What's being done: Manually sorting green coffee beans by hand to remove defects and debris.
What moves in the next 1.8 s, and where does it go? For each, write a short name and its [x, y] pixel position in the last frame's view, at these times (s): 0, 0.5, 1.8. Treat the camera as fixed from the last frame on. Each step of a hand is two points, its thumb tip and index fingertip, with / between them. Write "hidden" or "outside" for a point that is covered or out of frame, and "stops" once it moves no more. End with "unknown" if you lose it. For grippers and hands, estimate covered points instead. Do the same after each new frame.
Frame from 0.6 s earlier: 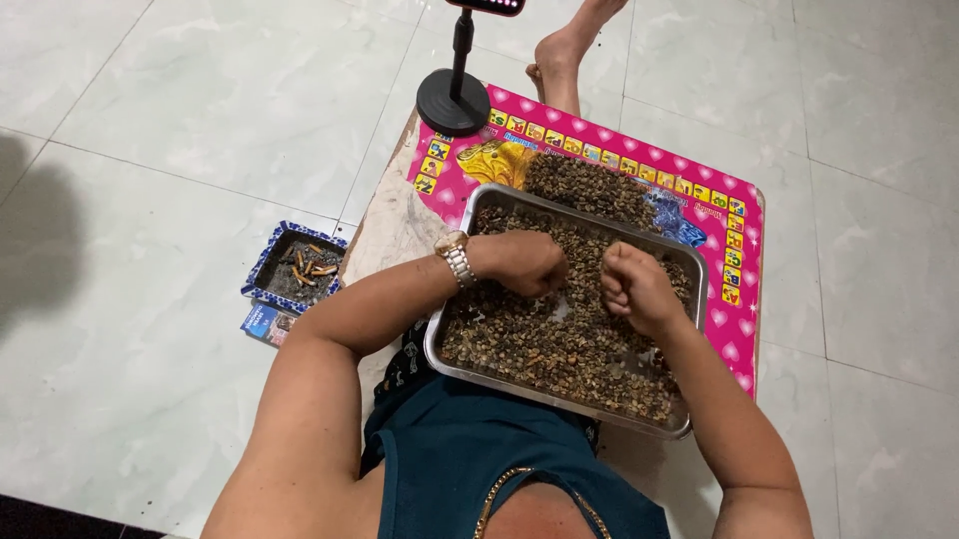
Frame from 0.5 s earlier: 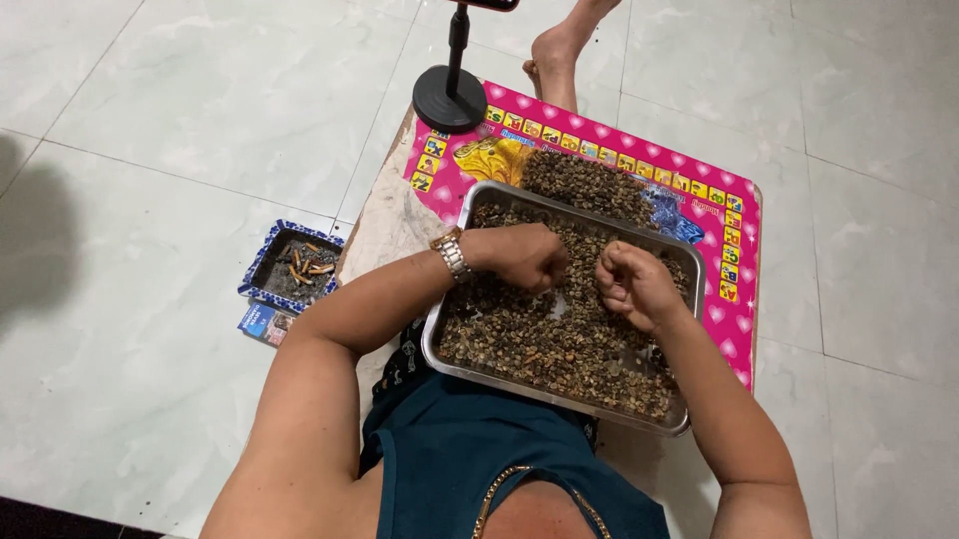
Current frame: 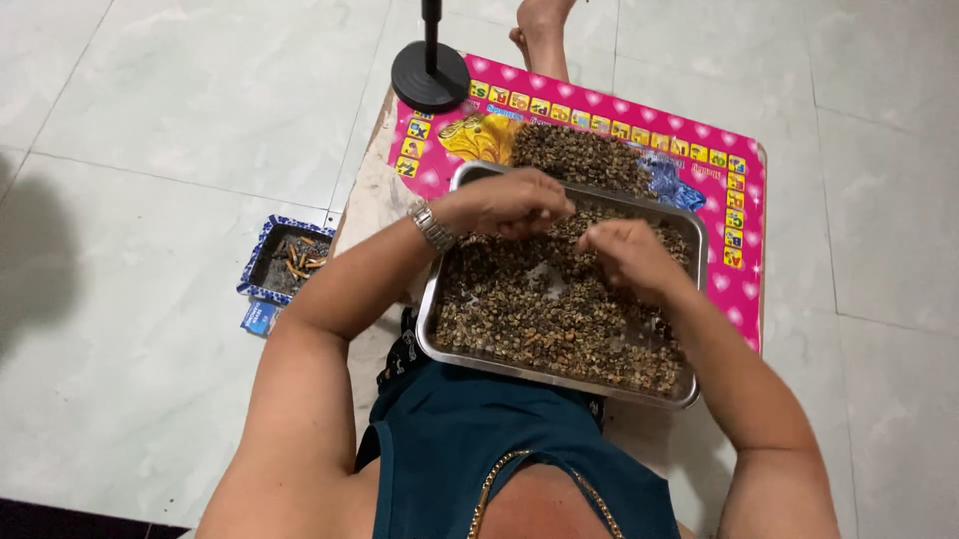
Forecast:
unsorted green coffee beans: [554, 304] [554, 304] [568, 277]
left hand: [563, 205]/[551, 210] [632, 118]/[621, 136] [506, 383]/[508, 369]
right hand: [592, 227]/[584, 246] [652, 138]/[647, 122] [586, 373]/[581, 375]

